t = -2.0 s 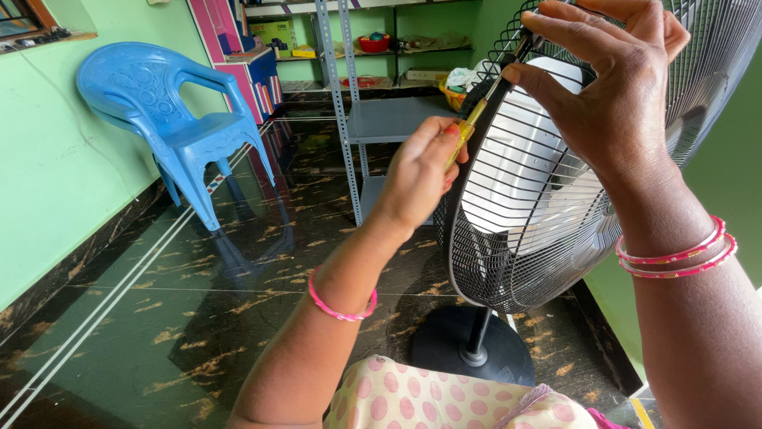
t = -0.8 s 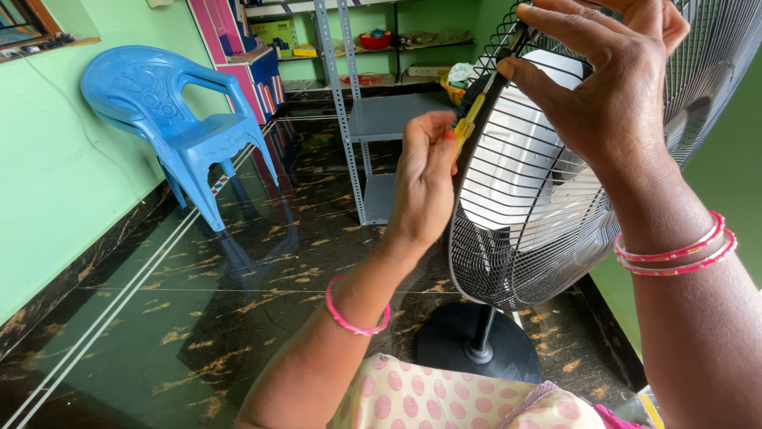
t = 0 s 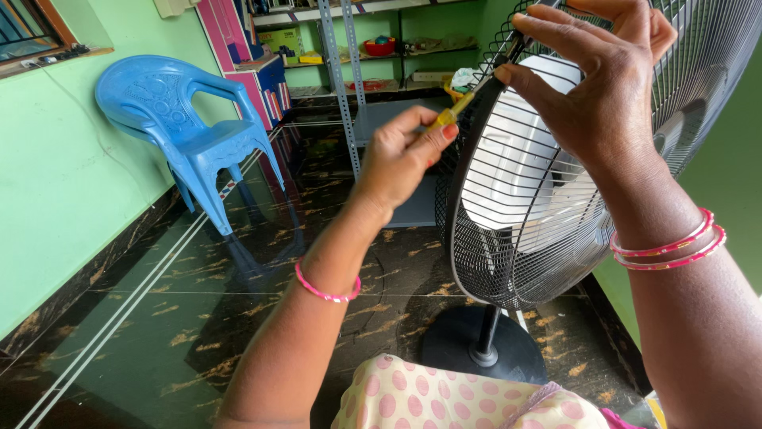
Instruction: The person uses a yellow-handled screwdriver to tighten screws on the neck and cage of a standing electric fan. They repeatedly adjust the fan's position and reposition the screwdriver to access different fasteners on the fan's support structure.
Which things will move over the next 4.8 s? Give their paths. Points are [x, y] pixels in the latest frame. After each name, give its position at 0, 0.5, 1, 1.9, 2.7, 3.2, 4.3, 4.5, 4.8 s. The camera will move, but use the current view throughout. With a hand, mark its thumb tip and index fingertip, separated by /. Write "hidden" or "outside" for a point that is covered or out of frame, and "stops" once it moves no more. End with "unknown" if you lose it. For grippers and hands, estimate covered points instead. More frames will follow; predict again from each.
yellow-handled screwdriver: [460, 105] [468, 111] [469, 113] [467, 110] [470, 119] [481, 110] [449, 110] [460, 116] [473, 104]
black pedestal fan: [571, 155] [572, 157] [571, 152] [558, 134] stops
left hand: [459, 122]/[456, 135] [459, 126]/[469, 142] [466, 143]/[458, 116] [468, 157]/[454, 108] [434, 210]/[403, 171] [475, 279]/[430, 227] [476, 279]/[424, 226] [461, 276]/[418, 220] [460, 214]/[430, 171]
right hand: [517, 84]/[527, 31] [520, 81]/[525, 27] [535, 59]/[524, 21] [479, 126]/[489, 117] [463, 130]/[474, 137] [475, 127]/[482, 118] [448, 131]/[440, 108] [458, 128]/[453, 105] [461, 127]/[454, 103]

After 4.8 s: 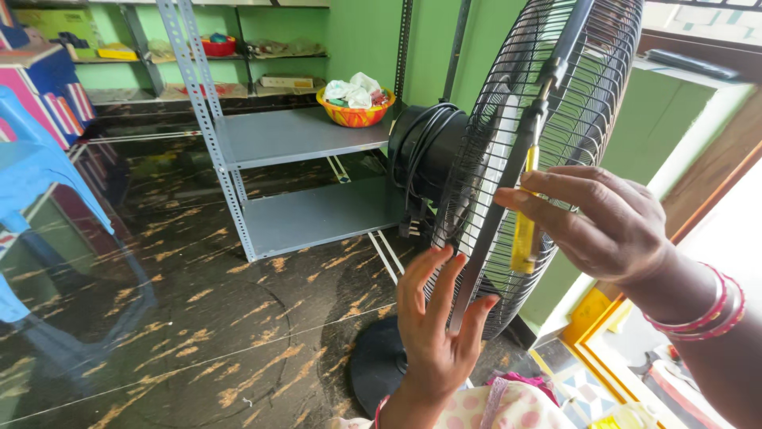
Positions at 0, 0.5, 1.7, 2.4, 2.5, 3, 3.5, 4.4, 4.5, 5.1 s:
yellow-handled screwdriver: [529, 191] [532, 174] [354, 225] [370, 244] [371, 245] [375, 250] [405, 255] [555, 284] [589, 295] [671, 242]
black pedestal fan: [506, 179] [506, 179] [506, 179] [450, 225] [457, 226] [473, 191] [489, 183] [584, 189] stops
left hand: [496, 298]/[458, 255] [513, 228]/[519, 211] [364, 267]/[378, 256] [400, 292]/[403, 293] [398, 290]/[400, 289] [399, 273]/[398, 266] [423, 266]/[415, 253] [565, 325]/[558, 311] [584, 333]/[574, 316] [644, 168]/[656, 89]
right hand: [502, 210]/[512, 191] [528, 224]/[522, 187] [605, 273]/[620, 255] [419, 279]/[416, 269] [417, 274]/[413, 265] [415, 257]/[409, 248] [419, 271]/[411, 261] [630, 351]/[639, 304] [616, 342]/[624, 290] [669, 264]/[680, 227]

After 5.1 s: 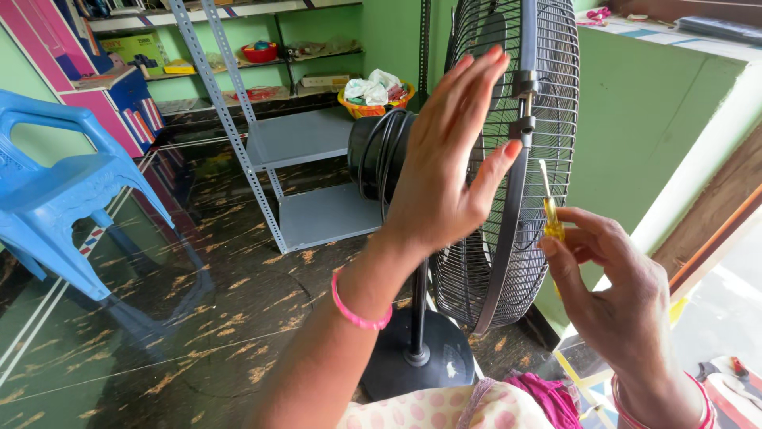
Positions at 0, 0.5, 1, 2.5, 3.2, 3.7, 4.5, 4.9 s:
yellow-handled screwdriver: [552, 220] [555, 202] [546, 198] [523, 185] [533, 180] [535, 189] [533, 188] [540, 180]
black pedestal fan: [482, 169] [486, 166] [476, 170] [460, 166] stops
left hand: [508, 149]/[494, 74] [494, 124]/[515, 71] [489, 134]/[498, 79] [483, 122]/[504, 66] [494, 120]/[494, 66] [496, 119]/[494, 72] [507, 121]/[498, 72] [511, 118]/[501, 76]
right hand: [550, 242]/[562, 206] [565, 218]/[570, 188] [550, 214]/[554, 182] [522, 198]/[541, 180] [522, 182]/[542, 172] [522, 196]/[563, 187] [521, 205]/[546, 193] [537, 203]/[548, 192]

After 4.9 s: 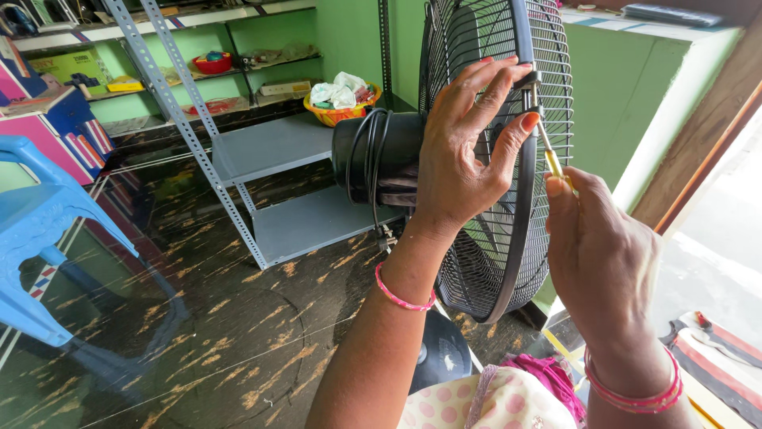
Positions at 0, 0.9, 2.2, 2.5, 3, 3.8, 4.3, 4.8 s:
yellow-handled screwdriver: [557, 175] [554, 167] [567, 165] [655, 62] [591, 22] [552, 27] [558, 26] [563, 26]
black pedestal fan: [474, 167] [475, 159] [485, 158] [494, 155] [495, 158] [511, 155] [505, 152] [504, 152]
left hand: [529, 116]/[520, 74] [529, 106]/[521, 69] [539, 106]/[532, 65] [547, 104]/[542, 64] [550, 100]/[541, 61] [553, 103]/[537, 80] [554, 103]/[515, 77] [552, 104]/[510, 78]
right hand: [558, 198]/[565, 186] [549, 183]/[568, 163] [580, 186]/[585, 163] [612, 84]/[612, 71] [555, 51]/[538, 54] [537, 74]/[516, 61] [545, 74]/[529, 72] [545, 72]/[535, 68]

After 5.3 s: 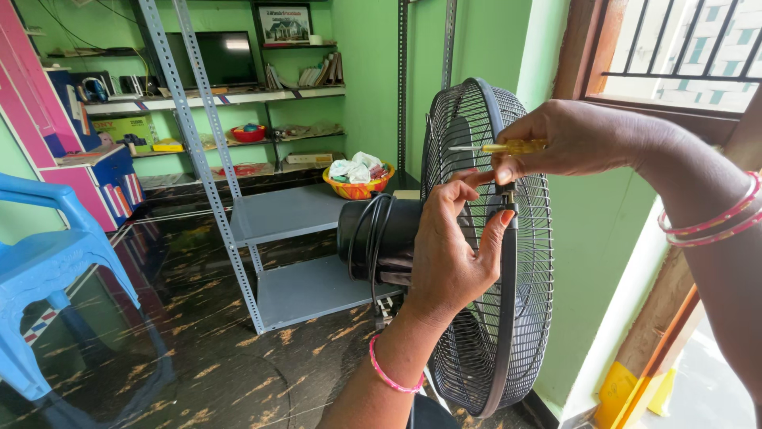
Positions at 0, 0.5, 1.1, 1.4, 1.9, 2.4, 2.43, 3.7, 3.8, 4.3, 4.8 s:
yellow-handled screwdriver: [507, 148] [519, 146] [515, 149] [560, 154] [577, 244] [581, 221] [582, 215] [567, 258] [557, 279] [544, 271] [543, 272]
left hand: [510, 213]/[473, 191] [510, 212]/[475, 193] [508, 214]/[472, 185] [508, 215]/[485, 176] [512, 216]/[507, 176] [510, 208]/[505, 185] [510, 208]/[505, 184] [497, 211]/[500, 160] [498, 212]/[502, 160] [496, 210]/[503, 163] [504, 207]/[514, 167]
right hand: [494, 179]/[495, 161] [503, 183]/[498, 163] [499, 180]/[490, 159] [552, 172]/[555, 155] [585, 267]/[580, 238] [575, 241]/[581, 212] [569, 231]/[570, 203] [576, 279]/[560, 269] [575, 300]/[561, 280] [548, 286]/[552, 267] [546, 285]/[551, 268]

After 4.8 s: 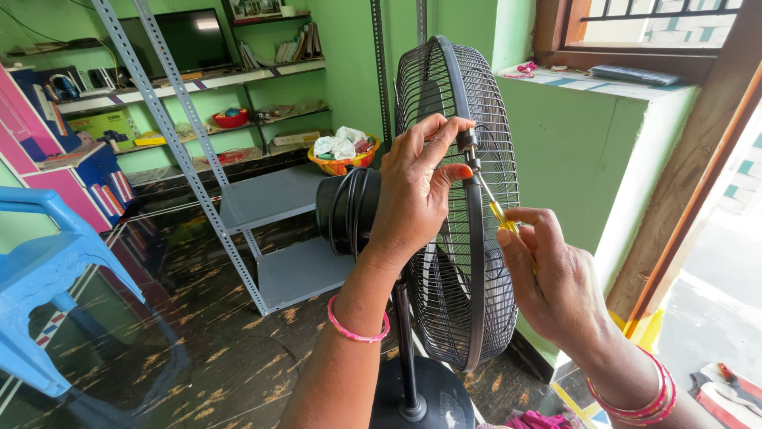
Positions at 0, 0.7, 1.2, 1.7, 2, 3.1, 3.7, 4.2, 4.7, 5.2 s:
right hand: [507, 236]/[512, 219] [499, 232]/[507, 219] [499, 229]/[516, 219] [520, 244]/[526, 204] [517, 234]/[530, 216] [507, 233]/[516, 214] [503, 238]/[516, 237] [496, 232]/[520, 225] [506, 225]/[512, 224] [497, 225]/[511, 227]

